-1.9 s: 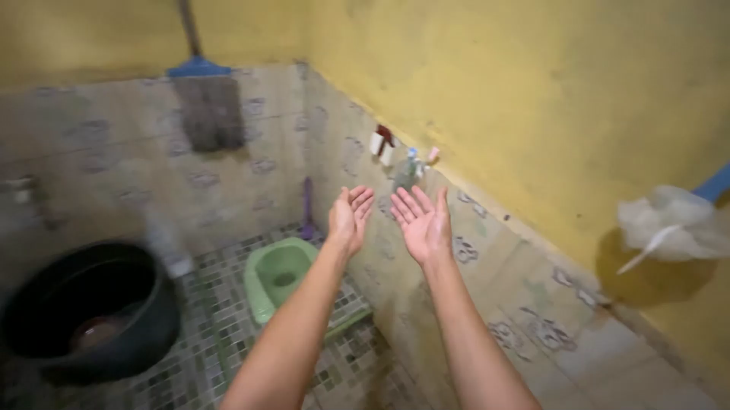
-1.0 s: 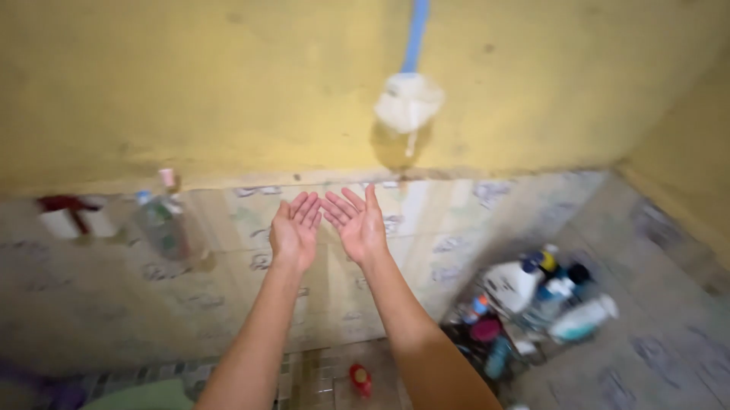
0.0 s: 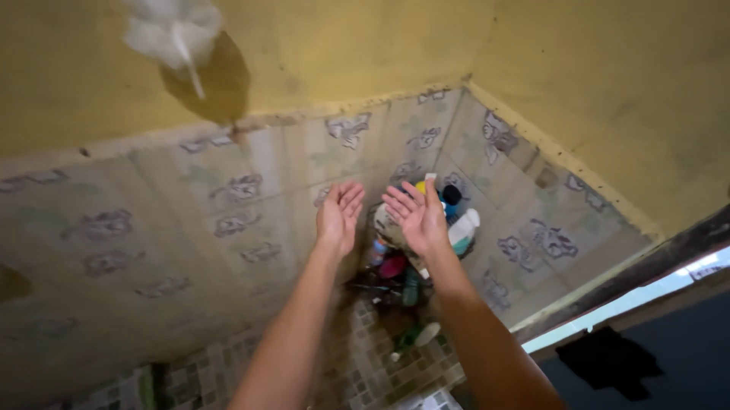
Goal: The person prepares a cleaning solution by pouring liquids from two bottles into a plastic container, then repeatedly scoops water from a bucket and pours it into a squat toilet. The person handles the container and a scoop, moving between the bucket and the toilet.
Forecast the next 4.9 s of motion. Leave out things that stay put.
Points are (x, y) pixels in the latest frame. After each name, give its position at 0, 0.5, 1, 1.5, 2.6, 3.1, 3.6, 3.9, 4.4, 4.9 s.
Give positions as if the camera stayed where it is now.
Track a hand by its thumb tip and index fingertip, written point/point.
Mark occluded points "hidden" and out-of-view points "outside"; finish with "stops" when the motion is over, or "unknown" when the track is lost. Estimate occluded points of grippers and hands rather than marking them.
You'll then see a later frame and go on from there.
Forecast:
red detergent bottle: (270, 329) (270, 329) (270, 329) (270, 329) (270, 329) (270, 329) (277, 330) (279, 335) (311, 324) (319, 325)
gold bottle cap: (264, 320) (264, 320) (264, 320) (264, 320) (264, 320) (264, 320) (278, 316) (286, 314) (300, 311) (307, 306)
small blue bottle: (378, 249) (378, 249) (378, 249) (363, 228) (347, 296) (340, 320) (318, 326) stops
orange bottle cap: (413, 260) (413, 260) (413, 260) (363, 220) (348, 286) (342, 308) (325, 315) stops
left hand: (333, 186)/(352, 182) (345, 217)/(357, 213) (334, 225)/(340, 219) (345, 218)/(354, 215) (327, 266)/(330, 270) (322, 294)/(322, 290) (277, 316)/(267, 306) (279, 320)/(272, 309) (310, 295)/(297, 304) (313, 301)/(311, 298)
right hand: (433, 181)/(403, 183) (425, 215)/(402, 216) (385, 239)/(380, 239) (367, 215)/(377, 206) (339, 282)/(347, 267) (341, 316)/(345, 303) (280, 344)/(289, 321) (270, 343)/(274, 318) (302, 328)/(308, 308) (305, 326)/(310, 309)

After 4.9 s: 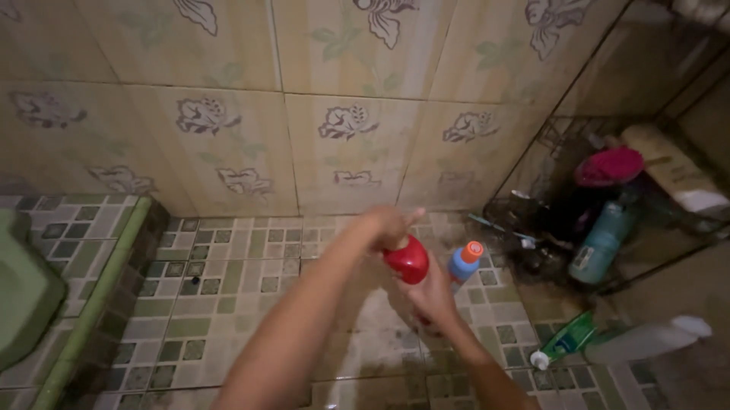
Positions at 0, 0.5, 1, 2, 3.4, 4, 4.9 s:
red detergent bottle: (413, 277) (425, 287) (433, 277) (438, 289) (453, 269) (454, 269) (429, 275)
gold bottle cap: (396, 241) (411, 225) hidden hidden hidden hidden (397, 222)
clear plastic container: (385, 248) (385, 248) (385, 248) (382, 273) stops
left hand: (406, 239)/(403, 234) (425, 228)/(409, 225) (389, 208)/(380, 193) (358, 277)/(356, 255) (345, 245)/(344, 229) (354, 249)/(350, 227) (389, 209)/(398, 208)
right hand: (393, 265)/(412, 238) (407, 275)/(426, 247) (415, 267)/(432, 241) (417, 285)/(422, 255) (433, 275)/(437, 246) (427, 275)/(437, 245) (415, 276)/(429, 236)

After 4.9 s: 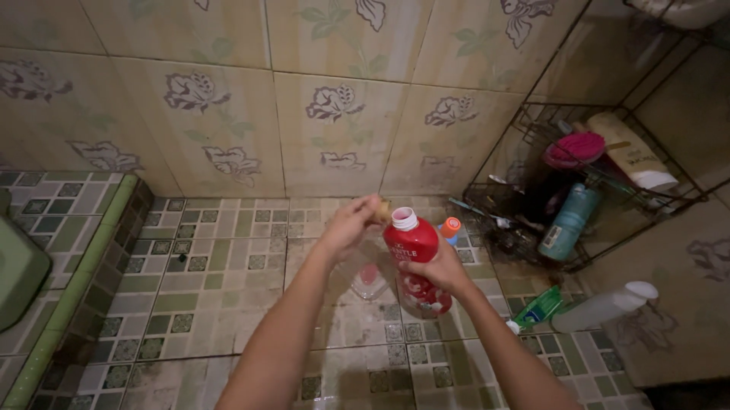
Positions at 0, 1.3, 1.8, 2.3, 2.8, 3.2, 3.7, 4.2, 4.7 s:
red detergent bottle: (416, 264) (415, 268) (414, 269) (420, 275) (443, 285) (470, 289) (508, 298) (625, 339) (611, 328)
gold bottle cap: (382, 212) (384, 210) (399, 214) (413, 225) (454, 233) (490, 239) (537, 248) (686, 313) (651, 309)
left hand: (374, 199)/(384, 198) (386, 203)/(386, 195) (406, 211)/(399, 185) (423, 227)/(400, 221) (445, 240)/(448, 221) (483, 238)/(460, 235) (537, 258)/(516, 235) (553, 275)/(543, 263) (536, 294)/(531, 285)
right hand: (403, 266)/(416, 225) (400, 270)/(403, 229) (399, 267)/(406, 230) (404, 274)/(411, 241) (437, 286)/(433, 257) (462, 288)/(460, 256) (503, 300)/(506, 271) (613, 322)/(666, 334) (589, 313)/(644, 333)

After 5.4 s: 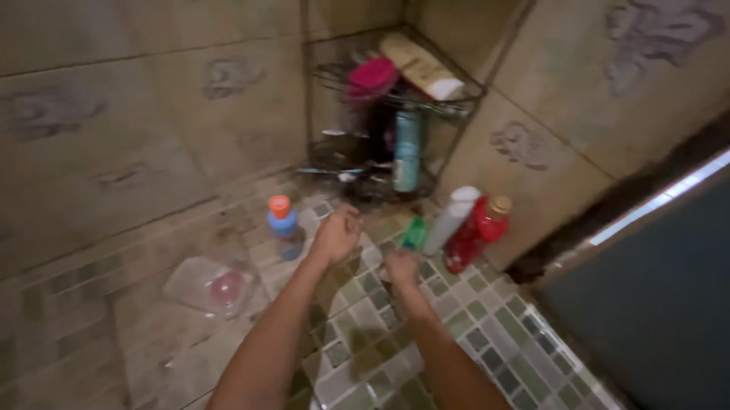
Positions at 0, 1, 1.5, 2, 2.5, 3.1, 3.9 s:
small blue bottle: (285, 231) (245, 236) (247, 249) (250, 254) (259, 258) (276, 249) (278, 241)
orange bottle cap: (279, 206) (230, 217) (226, 237) (200, 258) (155, 266) (119, 273) (116, 271)
left hand: (357, 221)/(354, 213) (245, 212)/(235, 205) (228, 222)/(223, 223) (203, 234)/(215, 247) (161, 242)/(165, 269) (124, 250)/(136, 274) (125, 247)/(135, 274)
right hand: (389, 254)/(389, 254) (246, 251)/(249, 215) (255, 265)/(249, 229) (256, 271)/(242, 236) (265, 271)/(252, 242) (275, 249)/(262, 235) (274, 244)/(264, 228)

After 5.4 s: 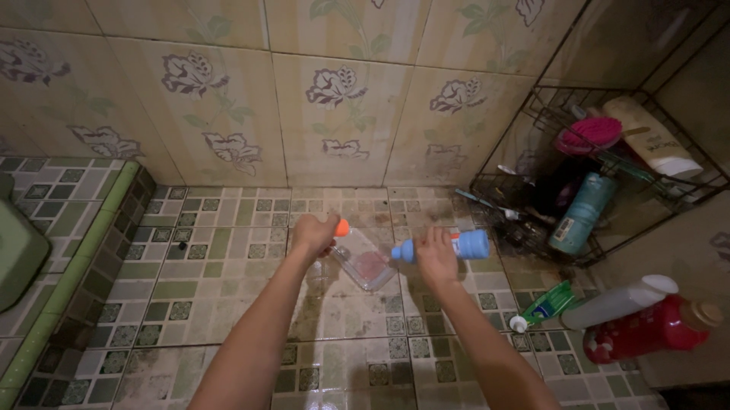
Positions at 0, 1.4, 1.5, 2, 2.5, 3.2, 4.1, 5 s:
small blue bottle: (441, 247) (419, 255) (410, 253) (442, 262) (421, 263) (413, 249) (473, 218) (593, 17)
orange bottle cap: (341, 228) (358, 229) (362, 228) (357, 229) (363, 232) (401, 220) (459, 200) outside
left hand: (337, 214)/(331, 235) (352, 222)/(351, 231) (356, 220)/(355, 228) (352, 220)/(346, 222) (356, 221)/(353, 221) (393, 215)/(387, 200) (427, 193)/(417, 188) (472, 104)/(459, 97)
right hand: (423, 249)/(424, 240) (403, 262)/(412, 235) (395, 262)/(408, 233) (422, 256)/(419, 246) (402, 268)/(408, 238) (388, 257)/(404, 229) (431, 233)/(437, 198) (533, 84)/(570, 68)

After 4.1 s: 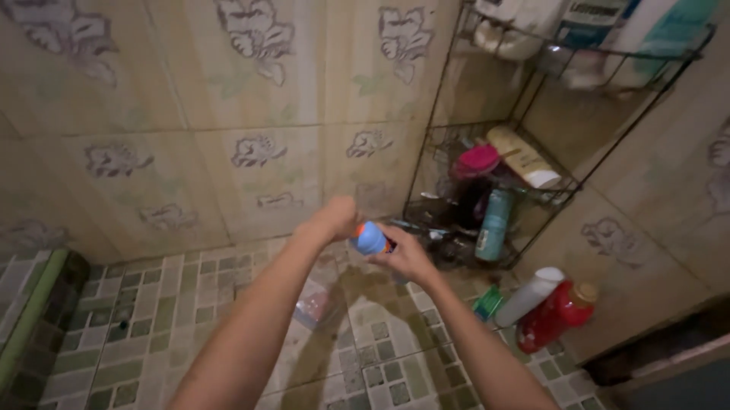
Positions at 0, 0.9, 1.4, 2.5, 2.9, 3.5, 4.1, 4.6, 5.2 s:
small blue bottle: (378, 244) (435, 70) (420, 101) (397, 121) (397, 121) (397, 121) (397, 121) (397, 121) hidden
orange bottle cap: (358, 230) (434, 20) (420, 58) (378, 85) (378, 85) (378, 85) (378, 85) (378, 85) hidden
clear plastic container: (315, 302) (315, 302) (315, 302) (287, 275) (287, 281) (299, 286) (286, 266) (82, 339) hidden
left hand: (362, 223)/(353, 220) (389, 138)/(379, 133) (319, 183)/(312, 179) (264, 267)/(260, 263) (264, 297)/(265, 302) (273, 276)/(277, 275) (265, 283)/(269, 282) (65, 381)/(67, 383) unknown
right hand: (369, 260)/(370, 226) (436, 115)/(463, 98) (426, 123)/(453, 115) (322, 286)/(319, 282) (327, 269)/(322, 261) (340, 278)/(335, 280) (333, 267)/(330, 263) (184, 303)/(183, 299) unknown

